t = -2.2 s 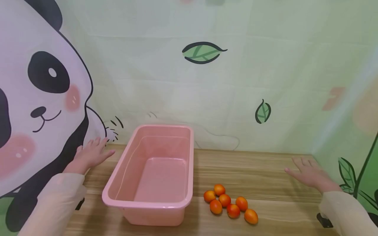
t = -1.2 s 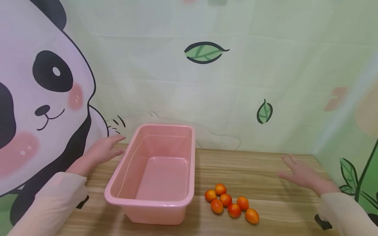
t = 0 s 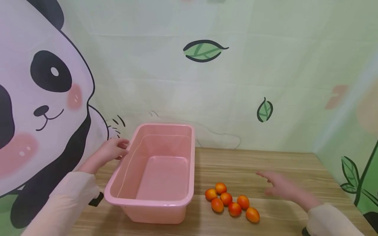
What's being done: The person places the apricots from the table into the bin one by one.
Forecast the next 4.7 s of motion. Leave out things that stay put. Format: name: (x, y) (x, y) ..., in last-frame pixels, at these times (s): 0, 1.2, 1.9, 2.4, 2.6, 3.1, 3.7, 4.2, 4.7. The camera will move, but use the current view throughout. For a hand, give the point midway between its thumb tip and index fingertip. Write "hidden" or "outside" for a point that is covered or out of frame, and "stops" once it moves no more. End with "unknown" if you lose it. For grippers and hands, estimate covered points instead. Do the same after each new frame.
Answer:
orange apricot: (253, 215) (253, 215) (252, 217) (248, 202) (245, 193) (230, 172) (199, 160) (171, 161) (152, 166)
right hand: (252, 178) (244, 208) (244, 210) (240, 196) (237, 189) (223, 168) (195, 158) (170, 160) (152, 164)

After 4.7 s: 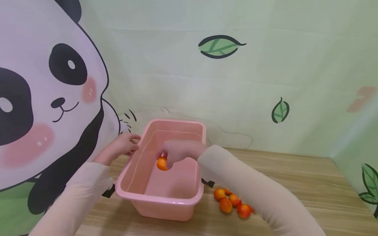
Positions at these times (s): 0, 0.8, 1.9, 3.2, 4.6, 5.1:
orange apricot: (163, 163) (153, 177) (163, 195) stops
orange apricot: (229, 191) (229, 191) (229, 191) (229, 191) (229, 188) (230, 182)
right hand: (163, 161) (152, 174) (157, 169) (215, 169) (222, 183) (223, 177)

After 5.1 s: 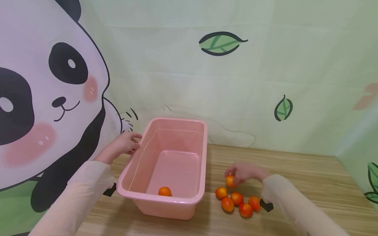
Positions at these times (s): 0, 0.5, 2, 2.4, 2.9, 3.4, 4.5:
orange apricot: (232, 181) (229, 163) (176, 150) (167, 155) (159, 163) (160, 172) (160, 159)
right hand: (224, 176) (222, 160) (174, 148) (163, 152) (156, 160) (156, 169) (169, 156)

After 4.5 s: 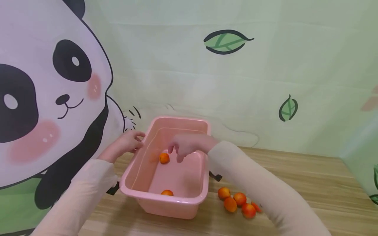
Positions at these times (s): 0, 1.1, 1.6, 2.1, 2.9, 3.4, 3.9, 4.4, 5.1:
orange apricot: (224, 193) (224, 193) (224, 193) (224, 193) (224, 187) (225, 172) (224, 163) (213, 154) (187, 155)
right hand: (172, 155) (214, 169) (216, 181) (216, 186) (217, 183) (219, 169) (218, 161) (208, 152) (184, 155)

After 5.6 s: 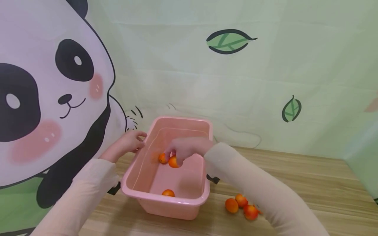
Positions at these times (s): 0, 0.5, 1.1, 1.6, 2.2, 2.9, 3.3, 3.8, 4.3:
orange apricot: (174, 162) (166, 167) (166, 172) (168, 166) stops
right hand: (171, 160) (163, 165) (163, 169) (164, 171) (164, 164) (188, 160) (207, 163) (218, 181) (221, 193)

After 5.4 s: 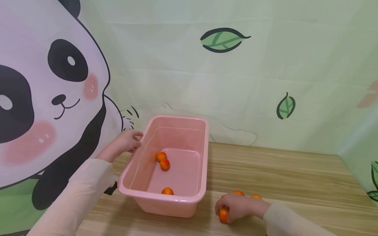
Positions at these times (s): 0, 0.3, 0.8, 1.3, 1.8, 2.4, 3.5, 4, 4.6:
orange apricot: (224, 214) (225, 214) (224, 202) (223, 187) (218, 171) (195, 160) (164, 163) (163, 170) (165, 186)
right hand: (219, 210) (219, 209) (218, 198) (219, 185) (213, 168) (190, 157) (161, 161) (159, 168) (161, 170)

